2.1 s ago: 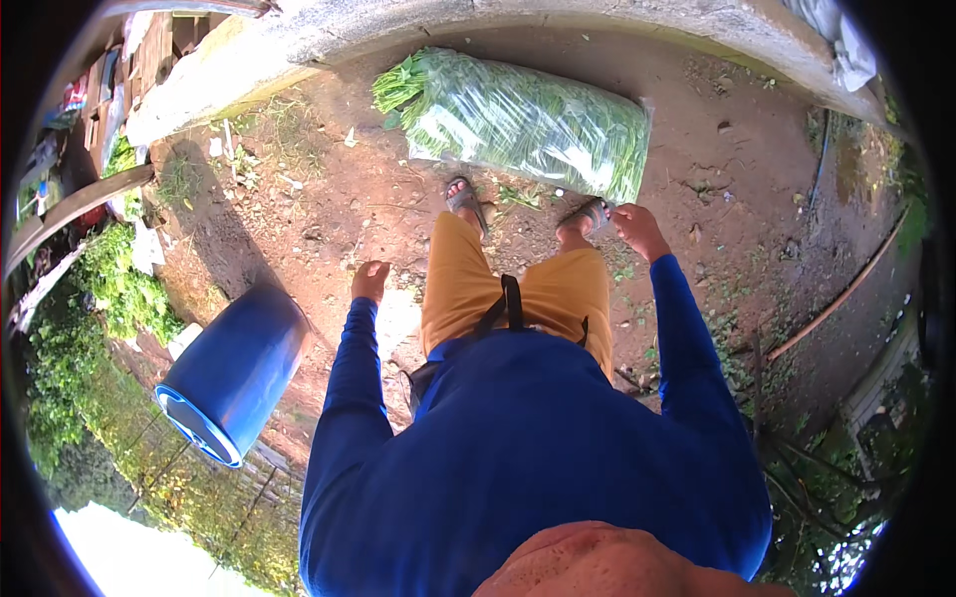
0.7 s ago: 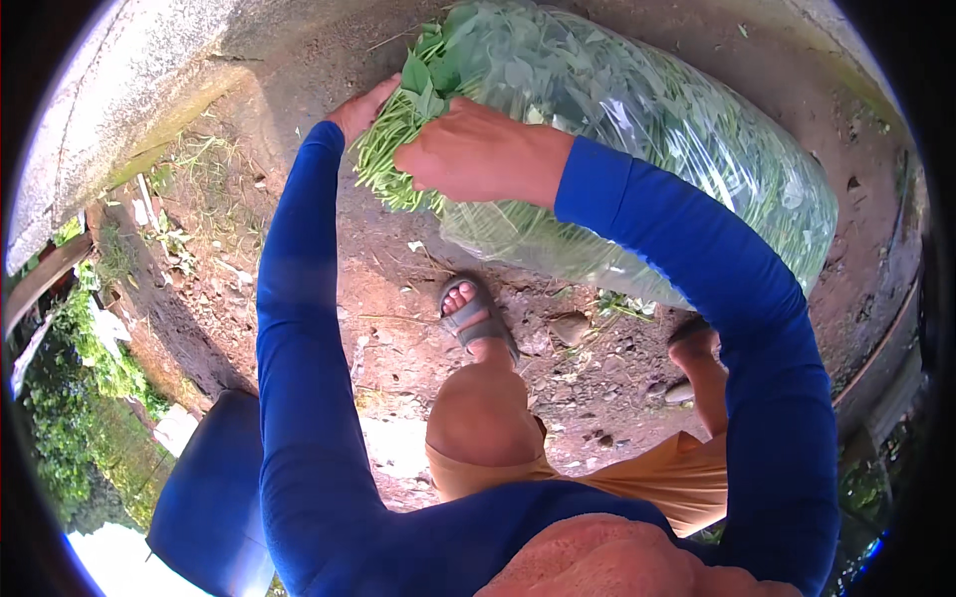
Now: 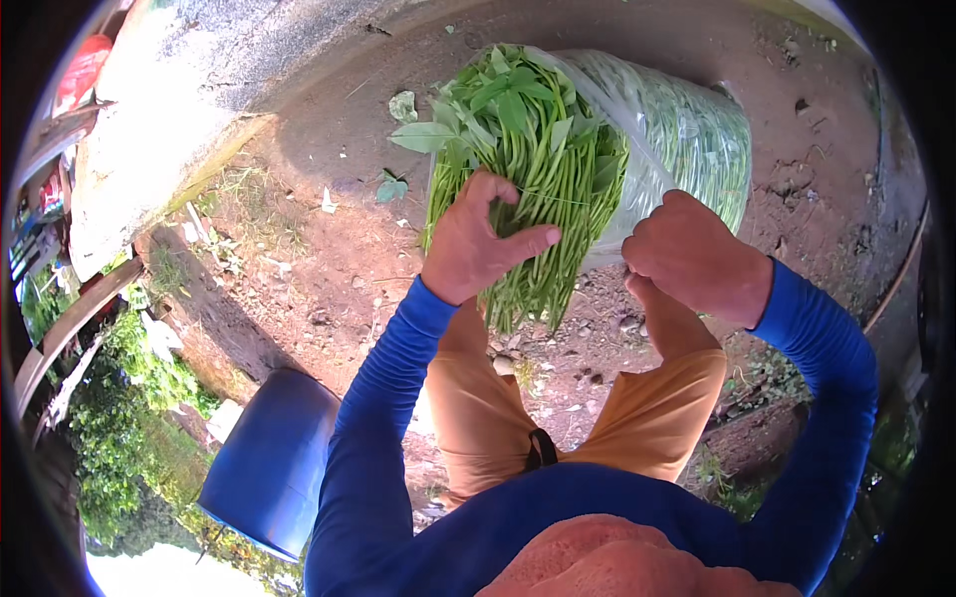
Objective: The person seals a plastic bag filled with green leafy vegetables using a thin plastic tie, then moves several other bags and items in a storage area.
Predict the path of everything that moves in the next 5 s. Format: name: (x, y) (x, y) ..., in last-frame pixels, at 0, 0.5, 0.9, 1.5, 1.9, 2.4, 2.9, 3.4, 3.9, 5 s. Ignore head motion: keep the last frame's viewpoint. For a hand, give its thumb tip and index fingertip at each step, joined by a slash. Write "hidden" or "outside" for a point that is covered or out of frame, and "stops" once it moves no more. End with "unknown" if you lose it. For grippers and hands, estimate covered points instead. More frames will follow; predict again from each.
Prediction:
clear plastic bag of leafy greens: (583, 164) (858, 265) (905, 255) (906, 200) (897, 218) (893, 222) (879, 217) (913, 269) (896, 257) (894, 206)
left hand: (551, 237)/(506, 200) (882, 378)/(895, 328) (905, 349)/(913, 286) (908, 230)/(858, 121) (904, 257)/(876, 149) (909, 250)/(883, 145) (912, 258)/(890, 152) (900, 283)/(904, 188) (852, 256)/(858, 167) (807, 85)/(802, 100)
right hand: (653, 268)/(661, 266) (880, 319)/(882, 318) (904, 315)/(901, 319) (905, 304)/(900, 290) (896, 280)/(875, 271) (900, 271)/(876, 268) (790, 333)/(782, 311) (859, 404)/(859, 383) (858, 413)/(859, 392) (873, 381)/(871, 358)

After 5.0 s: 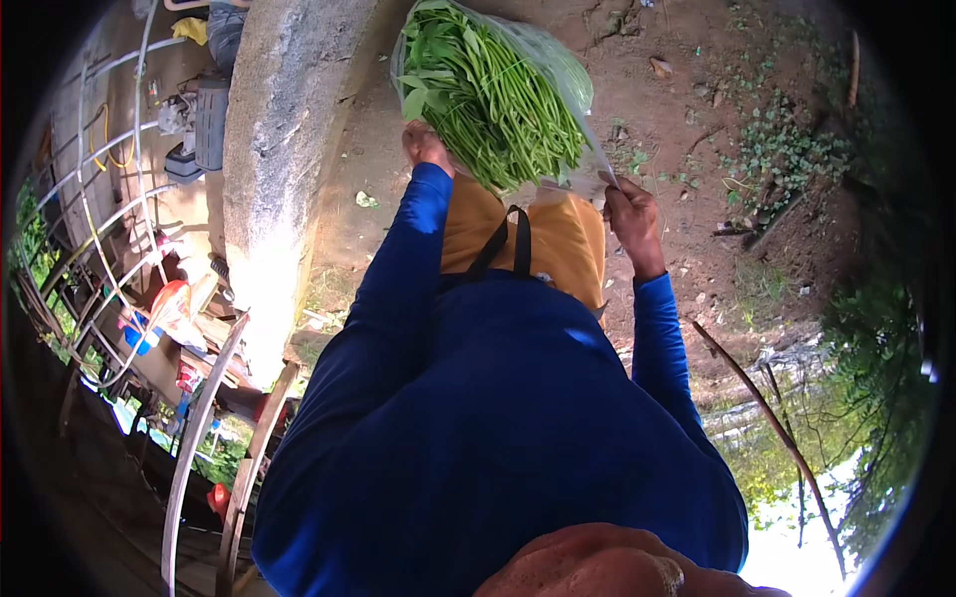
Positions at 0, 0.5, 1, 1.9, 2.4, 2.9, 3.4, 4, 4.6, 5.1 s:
clear plastic bag of leafy greens: (496, 93) (547, 109) (544, 112) (515, 121) (514, 115) (484, 90) (488, 93) (502, 105) (485, 111) (488, 105)
left hand: (409, 122)/(420, 123) (463, 128)/(469, 122) (451, 130)/(461, 126) (434, 133)/(442, 134) (413, 130)/(427, 118) (461, 91)/(471, 96) (528, 126)/(501, 108) (477, 133)/(442, 118) (447, 180)/(447, 184) (442, 166)/(450, 172)
right hand: (611, 190)/(602, 174) (639, 173)/(640, 177) (639, 138)/(650, 120) (574, 82)/(569, 78) (618, 79)/(608, 77) (525, 63)/(520, 60) (483, 150)/(475, 143) (537, 107)/(529, 99) (571, 156)/(585, 135) (594, 168)/(599, 170)

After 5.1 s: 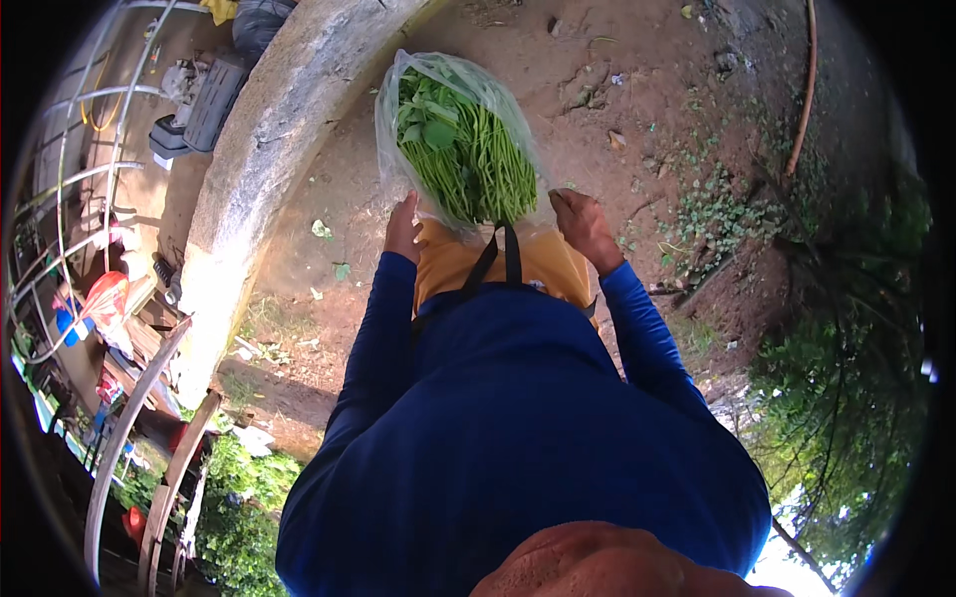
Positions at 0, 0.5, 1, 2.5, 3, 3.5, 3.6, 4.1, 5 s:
clear plastic bag of leafy greens: (462, 140) (455, 141) (446, 133) (479, 127) (482, 121) (474, 128) (475, 130) (490, 144) (481, 147)
left hand: (409, 194)/(408, 204) (374, 176)/(380, 166) (386, 174)/(387, 170) (480, 188)/(482, 218) (500, 219)/(500, 217) (452, 200)/(438, 200) (448, 181)/(433, 192) (474, 129)/(462, 149) (461, 154)/(456, 148)
right hand: (552, 203)/(555, 206) (550, 181)/(559, 170) (512, 122)/(515, 119) (518, 59)/(513, 72) (409, 169)/(405, 185) (474, 162)/(465, 153) (484, 170)/(477, 161) (416, 220)/(412, 214) (416, 148)/(407, 133)

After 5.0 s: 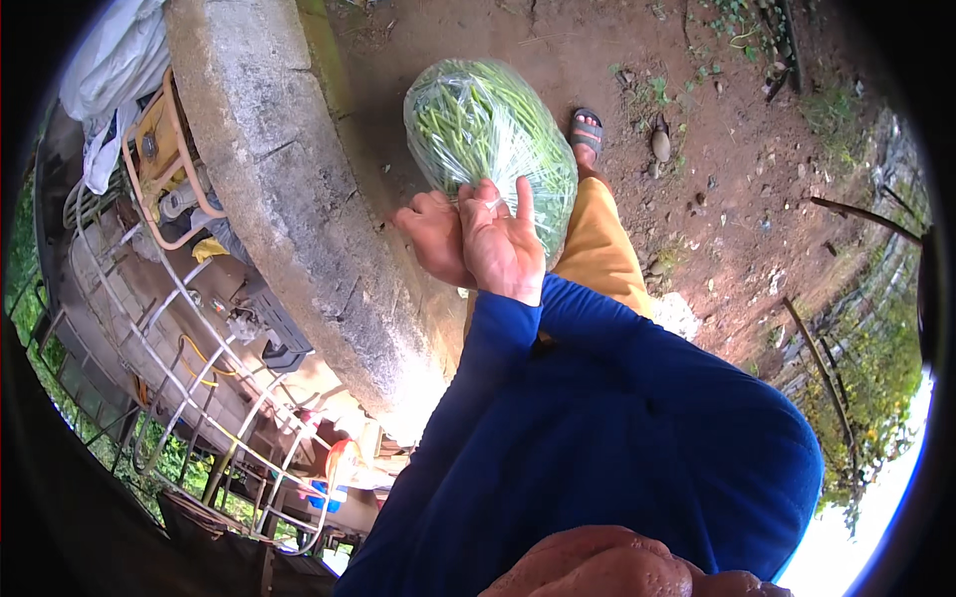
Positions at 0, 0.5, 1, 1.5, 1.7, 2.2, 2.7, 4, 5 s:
clear plastic bag of leafy greens: (490, 154) (491, 60) (521, 98) (501, 160) (472, 187) (470, 181) (470, 163) (473, 142) (473, 141)
left hand: (475, 190)/(467, 186) (431, 69)/(445, 61) (481, 116)/(486, 110) (464, 187)/(471, 183) (474, 223)/(476, 222) (494, 199)/(497, 196) (452, 207)/(453, 188) (440, 201)/(449, 185) (473, 158)/(458, 176)
right hand: (443, 213)/(422, 208) (381, 68)/(355, 49) (432, 126)/(417, 110) (498, 294)/(482, 285) (513, 279)/(479, 261) (487, 227)/(473, 214) (495, 205)/(495, 196) (484, 190)/(480, 190) (496, 192)/(493, 183)

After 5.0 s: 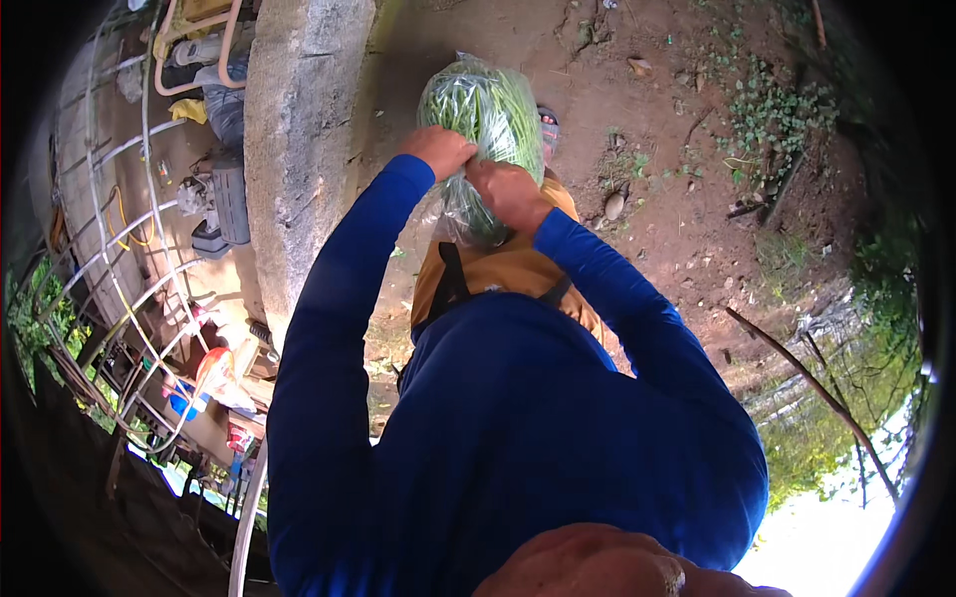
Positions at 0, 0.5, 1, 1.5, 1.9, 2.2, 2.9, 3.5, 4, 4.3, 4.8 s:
clear plastic bag of leafy greens: (481, 137) (475, 145) (468, 147) (458, 142) (437, 130) (418, 119) (396, 123) (399, 119) (402, 110) (389, 113) (400, 109)
left hand: (475, 150)/(454, 156) (474, 228)/(466, 212) (503, 218)/(490, 207) (477, 192)/(472, 206) (468, 171)/(484, 175) (468, 159)/(474, 153) (446, 146)/(445, 140) (450, 138)/(451, 140) (436, 144)/(432, 140) (426, 135)/(413, 129) (427, 139)/(422, 138)
right hand: (477, 183)/(477, 174) (479, 189)/(484, 188) (497, 195)/(500, 199) (492, 176)/(491, 172) (486, 156)/(486, 156) (473, 144)/(479, 143) (420, 144)/(441, 139) (433, 128)/(439, 127) (451, 143)/(461, 140) (426, 130)/(425, 122) (423, 137)/(425, 129)

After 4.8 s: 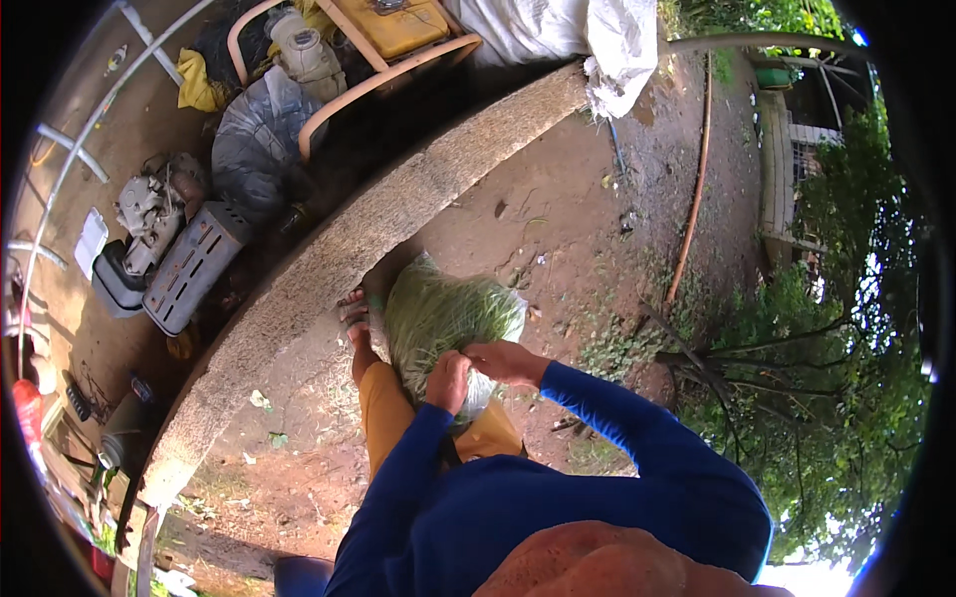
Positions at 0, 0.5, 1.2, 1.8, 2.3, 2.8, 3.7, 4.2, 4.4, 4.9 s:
clear plastic bag of leafy greens: (453, 325) (471, 349) (473, 357) (479, 388) (482, 387) (475, 393) (483, 391) (397, 361) (386, 364) (417, 359)
left hand: (464, 363)/(464, 362) (468, 383)/(467, 382) (455, 392)/(454, 392) (438, 430)/(428, 422) (458, 426)/(455, 423) (457, 444)/(440, 433) (474, 431)/(459, 431) (320, 357)/(302, 349) (279, 366)/(265, 358) (360, 385)/(330, 366)
right hand: (473, 365)/(469, 356) (475, 381)/(475, 377) (469, 379)/(470, 375) (492, 377)/(489, 369) (546, 358)/(541, 347) (523, 378)/(525, 370) (552, 354)/(544, 349) (446, 323)/(433, 308) (478, 337)/(468, 317) (550, 404)/(543, 398)

